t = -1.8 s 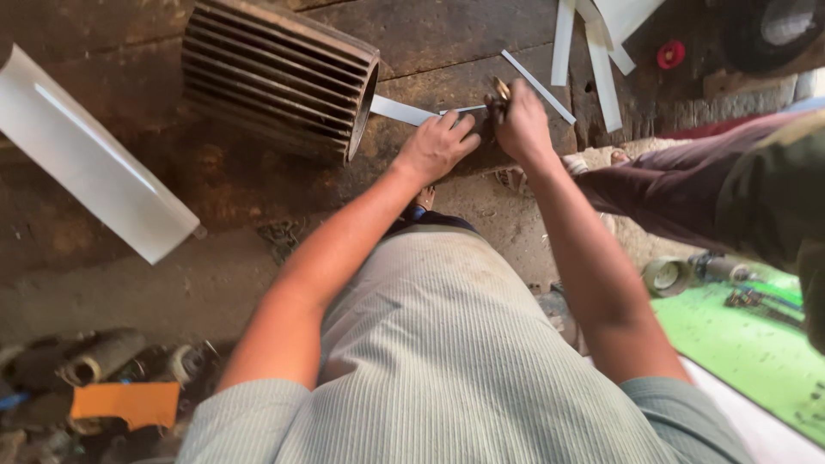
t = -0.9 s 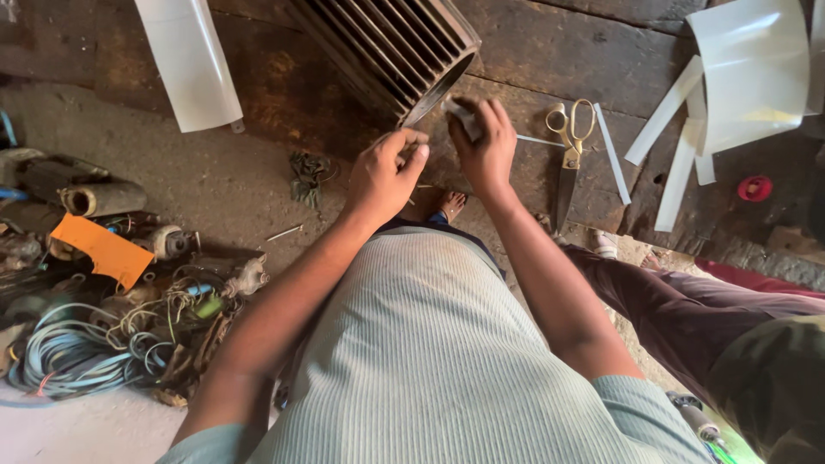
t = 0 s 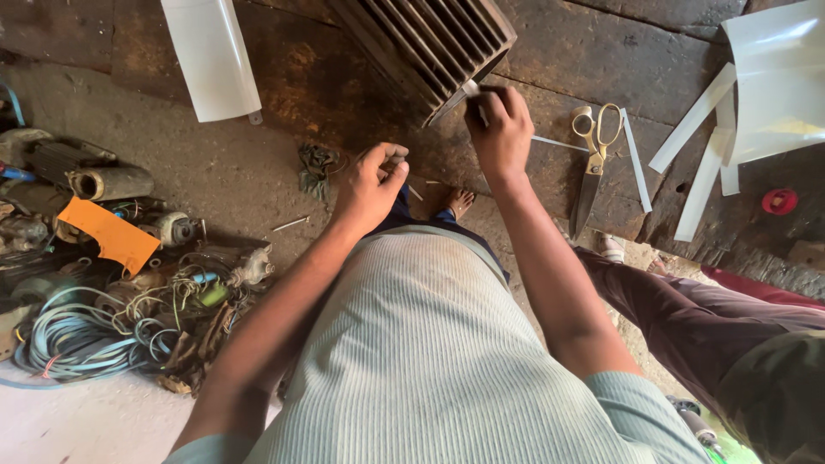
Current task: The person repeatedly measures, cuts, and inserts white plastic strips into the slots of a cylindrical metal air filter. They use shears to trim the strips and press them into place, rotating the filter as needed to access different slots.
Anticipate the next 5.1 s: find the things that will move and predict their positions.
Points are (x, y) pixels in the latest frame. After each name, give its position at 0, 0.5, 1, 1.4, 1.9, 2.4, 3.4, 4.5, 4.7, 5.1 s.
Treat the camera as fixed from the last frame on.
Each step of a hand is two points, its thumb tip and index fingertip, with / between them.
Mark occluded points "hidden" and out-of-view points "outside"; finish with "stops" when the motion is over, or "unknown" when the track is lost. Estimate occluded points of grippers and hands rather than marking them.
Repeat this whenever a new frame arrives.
finned cylindrical metal housing: (428, 45) (428, 45) (440, 23) (402, 28) (422, 19) (462, 51) (398, 12) (401, 21) (410, 20) (410, 20)
white plastic strip: (692, 119) (692, 119) (692, 119) (692, 119) (692, 119) (692, 119) (692, 119) (618, 177) (594, 155) (562, 178)
left hand: (404, 165)/(402, 152) (401, 63)/(388, 31) outside (394, 24)/outside (319, 30)/outside (371, 50)/(375, 37) outside/(342, 13) outside outside (554, 175)/(566, 155)
right hand: (468, 100)/(477, 89) (472, 89)/(480, 82) (466, 86)/(475, 72) (468, 84)/(477, 70) (531, 87)/(528, 81) (521, 96)/(527, 89) (495, 134)/(508, 119) (634, 225)/(640, 214) (645, 200)/(652, 172) (570, 178)/(580, 168)

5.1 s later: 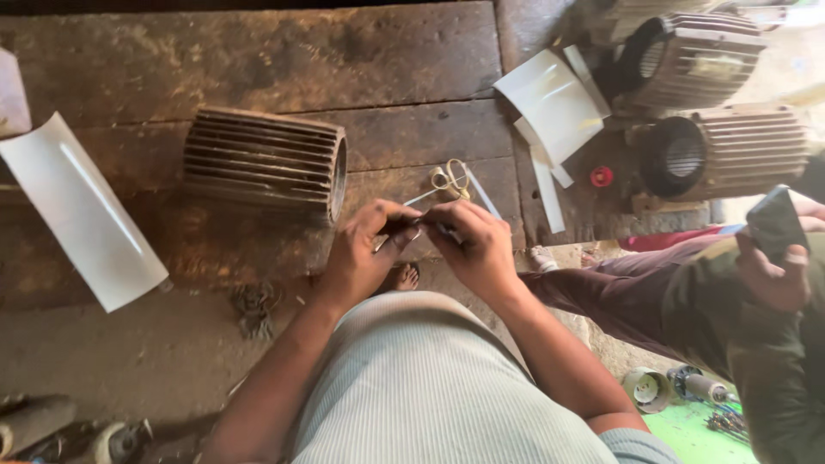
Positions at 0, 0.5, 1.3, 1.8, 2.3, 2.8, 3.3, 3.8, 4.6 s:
white plastic strip: (420, 229) (403, 251) (362, 295) (366, 306) (370, 309) (363, 261) (382, 258) (380, 271) (377, 293)
left hand: (414, 229)/(414, 213) (412, 234)/(412, 224) (362, 255)/(366, 253) (354, 265)/(363, 266) (356, 265)/(365, 261) (360, 275)/(359, 253) (361, 285)/(364, 256) (364, 262)/(361, 247) (387, 258)/(389, 251)
right hand: (430, 226)/(430, 217) (419, 247)/(420, 230) (378, 265)/(375, 252) (365, 283)/(360, 269) (366, 286)/(364, 267) (375, 270)/(380, 259) (423, 255)/(424, 240) (372, 267)/(369, 257) (413, 265)/(417, 257)

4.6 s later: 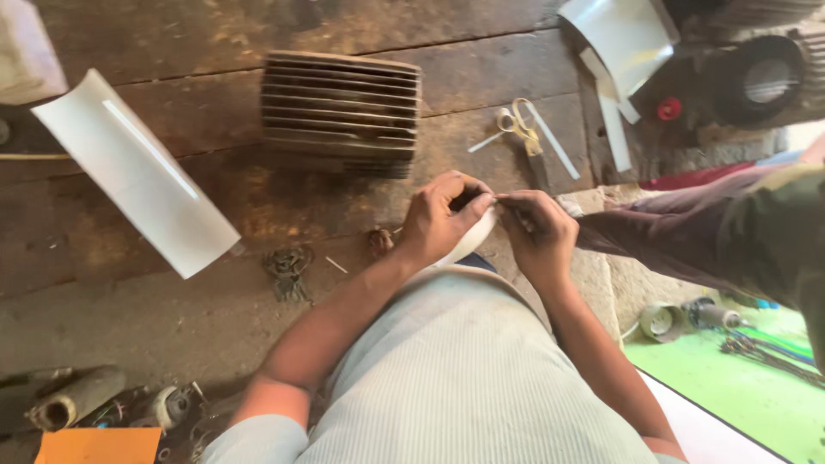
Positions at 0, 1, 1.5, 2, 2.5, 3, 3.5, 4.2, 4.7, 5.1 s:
brass-handled shears: (530, 142) (503, 169) (504, 167) (532, 170) (571, 154) (510, 158) (527, 125) (545, 137) stops
white plastic strip: (474, 237) (448, 156) (449, 157) (505, 134) (537, 180) (451, 152) (453, 147) (526, 157) (468, 155) (465, 155)
left hand: (488, 200)/(485, 194) (485, 187)/(491, 167) (491, 185)/(494, 168) (525, 181)/(528, 188) (537, 146)/(528, 146) (499, 175)/(500, 163) (509, 169)/(518, 158) (441, 170)/(440, 162) (374, 217)/(367, 210) (377, 211)/(366, 202)
right hand: (504, 208)/(508, 199) (509, 164)/(505, 152) (509, 159)/(502, 149) (507, 153)/(500, 166) (529, 158)/(532, 148) (517, 163)/(518, 148) (518, 128)/(531, 102) (459, 183)/(455, 157) (399, 139)/(397, 127) (402, 142)/(399, 128)

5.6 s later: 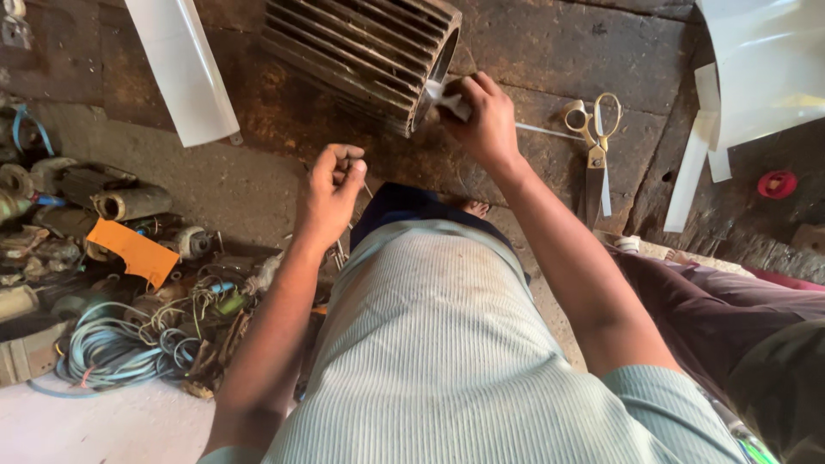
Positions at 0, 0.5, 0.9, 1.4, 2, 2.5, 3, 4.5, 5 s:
finned cylindrical metal housing: (362, 58) (362, 58) (362, 58) (362, 58) (358, 30) (384, 43) (364, 44) (357, 41) (357, 41)
white plastic strip: (690, 170) (690, 170) (690, 170) (690, 170) (690, 170) (690, 170) (690, 170) (488, 207) (484, 218)
left hand: (363, 163)/(359, 153) (351, 173)/(348, 165) (334, 144)/(333, 137) (261, 62)/(257, 53) (328, 42)/(329, 23) (346, 43)/(349, 43) (305, 46)/(324, 45) (489, 213)/(495, 200) (490, 214)/(493, 206)
right hand: (437, 106)/(446, 82) (442, 98)/(443, 87) (447, 99)/(447, 88) (512, 88)/(499, 78) (468, 128)/(483, 108) (488, 135)/(497, 122) (468, 135)/(481, 119) (505, 223)/(512, 213) (501, 220)/(510, 219)

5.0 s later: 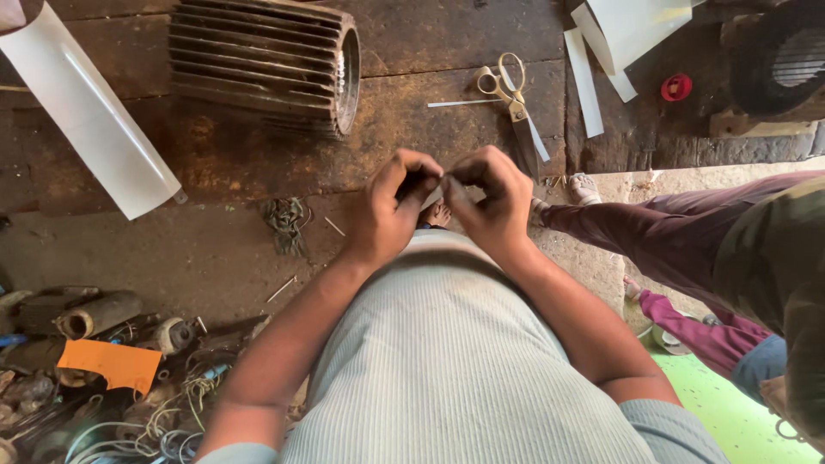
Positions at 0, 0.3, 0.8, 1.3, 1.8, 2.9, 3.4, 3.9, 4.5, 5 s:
brass-handled shears: (517, 110) (517, 110) (517, 110) (517, 110) (517, 110) (517, 110) (525, 93) (510, 115) (526, 114) (553, 128)
white plastic strip: (436, 195) (439, 207) (439, 181) (435, 188) (425, 207) (434, 217) (445, 90) (446, 103) (438, 104) (505, 164)
left hand: (434, 178)/(432, 168) (440, 176)/(436, 167) (405, 189)/(398, 170) (368, 198)/(368, 162) (400, 203)/(402, 193) (451, 178)/(449, 171) (483, 130)/(486, 123) (475, 148)/(488, 118) (483, 132)/(495, 124) (496, 156)/(484, 144)
right hand: (445, 179)/(453, 175) (456, 173)/(458, 167) (428, 186)/(428, 180) (452, 185)/(462, 168) (414, 222)/(411, 207) (460, 193)/(465, 183) (517, 103)/(534, 83) (507, 121)/(511, 113) (514, 114)/(518, 109) (513, 118)/(528, 110)

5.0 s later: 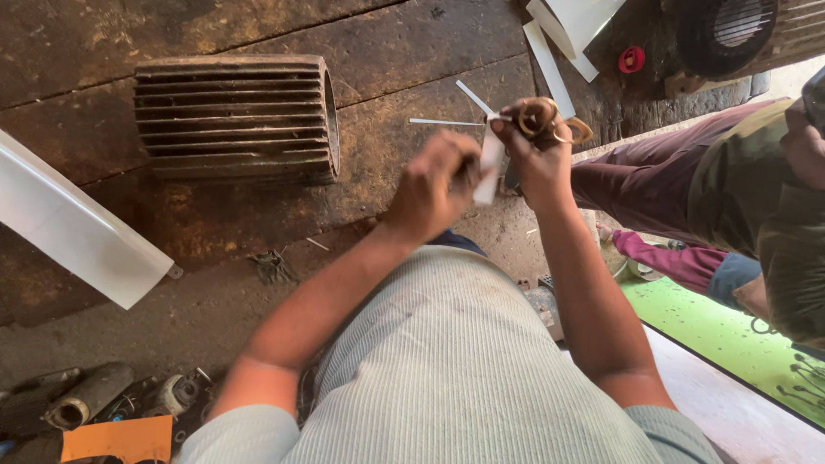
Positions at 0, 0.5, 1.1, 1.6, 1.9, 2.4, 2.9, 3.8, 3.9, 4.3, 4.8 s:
brass-handled shears: (536, 126) (534, 124) (478, 110) (477, 97) (502, 73) stops
white plastic strip: (490, 161) (451, 130) (412, 100) (415, 98) (390, 115) (415, 140) (411, 140) (351, 137) stops
left hand: (495, 167)/(480, 158) (483, 67)/(477, 72) (455, 136)/(464, 113) (465, 127)/(468, 111) (464, 81)/(471, 72) (368, 156)/(361, 146) (332, 210)/(322, 207) (296, 215)/(289, 216) (290, 212)/(284, 215) (228, 197)/(225, 198) (192, 150)/(116, 154)
right hand: (499, 124)/(511, 114) (512, 98)/(520, 101) (482, 103)/(480, 85) (481, 91)/(476, 75) (493, 65)/(511, 35) (394, 161)/(379, 134) (335, 141)/(333, 129) (347, 146)/(344, 134) (340, 146)/(336, 132) (340, 144)/(335, 133) (329, 146)/(322, 129)

